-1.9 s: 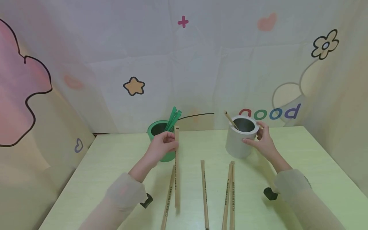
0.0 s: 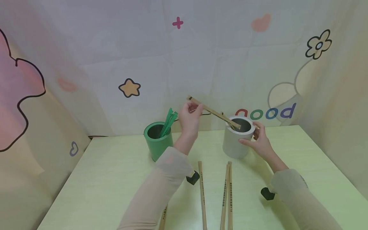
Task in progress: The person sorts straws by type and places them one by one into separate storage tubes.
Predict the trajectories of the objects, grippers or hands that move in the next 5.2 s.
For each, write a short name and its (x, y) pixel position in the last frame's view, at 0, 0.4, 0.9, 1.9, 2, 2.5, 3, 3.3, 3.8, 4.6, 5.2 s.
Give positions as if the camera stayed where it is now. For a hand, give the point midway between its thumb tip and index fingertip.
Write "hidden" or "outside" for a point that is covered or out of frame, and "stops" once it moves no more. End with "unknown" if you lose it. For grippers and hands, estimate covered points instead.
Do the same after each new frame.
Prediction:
brown paper-wrapped straw: (214, 112) (222, 117) (227, 122) hidden hidden hidden hidden hidden hidden hidden hidden
brown paper-wrapped straw: (164, 218) (164, 218) (164, 218) (164, 218) (164, 218) (164, 218) (164, 218) (164, 218) (164, 218) (164, 200) (159, 201)
left hand: (202, 105) (213, 109) (220, 118) (212, 125) (209, 125) (195, 131) (182, 147) (177, 154) (174, 165) (176, 171) (173, 171)

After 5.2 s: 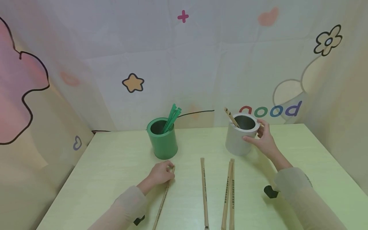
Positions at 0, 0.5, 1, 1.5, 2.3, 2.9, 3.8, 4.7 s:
brown paper-wrapped straw: (164, 197) (166, 196) hidden (213, 153) (220, 112) (226, 114) hidden hidden
left hand: (176, 168) (177, 161) (183, 146) (194, 125) (201, 105) (211, 110) (224, 118) (206, 128)

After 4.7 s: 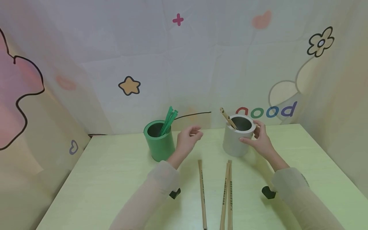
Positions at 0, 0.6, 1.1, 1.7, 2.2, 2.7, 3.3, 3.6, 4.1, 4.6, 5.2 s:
brown paper-wrapped straw: (202, 194) (202, 194) (202, 194) (202, 194) (202, 194) (197, 195) (195, 191) (197, 186) (211, 165) (212, 123) (211, 113)
left hand: (203, 129) (199, 146) (201, 157) (203, 164) (203, 165) (202, 165) (202, 163) (203, 158) (208, 136) (204, 113) (200, 107)

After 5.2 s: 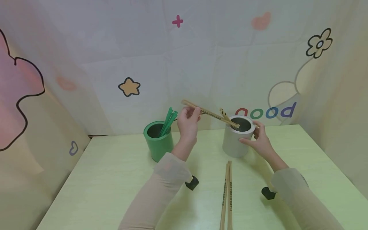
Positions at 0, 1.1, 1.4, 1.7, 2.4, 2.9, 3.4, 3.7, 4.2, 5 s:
brown paper-wrapped straw: (210, 114) (224, 118) hidden hidden hidden hidden hidden hidden hidden hidden
left hand: (200, 108) (219, 116) (217, 118) (213, 120) (205, 125) (204, 135) (206, 143) (210, 149) (219, 160) (227, 171)

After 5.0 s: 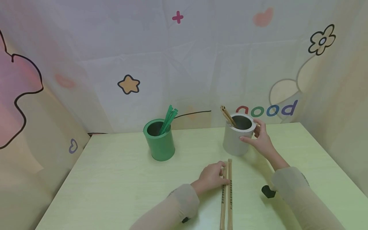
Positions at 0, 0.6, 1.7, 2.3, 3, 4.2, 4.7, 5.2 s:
brown paper-wrapped straw: (223, 195) (216, 195) (217, 172) (220, 137) (215, 110) (224, 115) hidden hidden
left hand: (227, 169) (220, 169) (220, 152) (212, 122) (207, 105) (222, 114) (227, 121) (221, 121)

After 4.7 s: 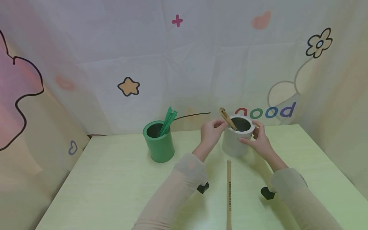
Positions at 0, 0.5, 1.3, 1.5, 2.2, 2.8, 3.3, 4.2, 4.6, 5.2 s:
brown paper-wrapped straw: (229, 196) (229, 196) (229, 196) (229, 196) (229, 196) (229, 196) (229, 196) (226, 196) (221, 195) (224, 188)
left hand: (226, 122) (220, 123) (219, 140) (220, 144) (226, 159) (228, 166) (230, 169) (229, 170) (227, 169) (233, 165)

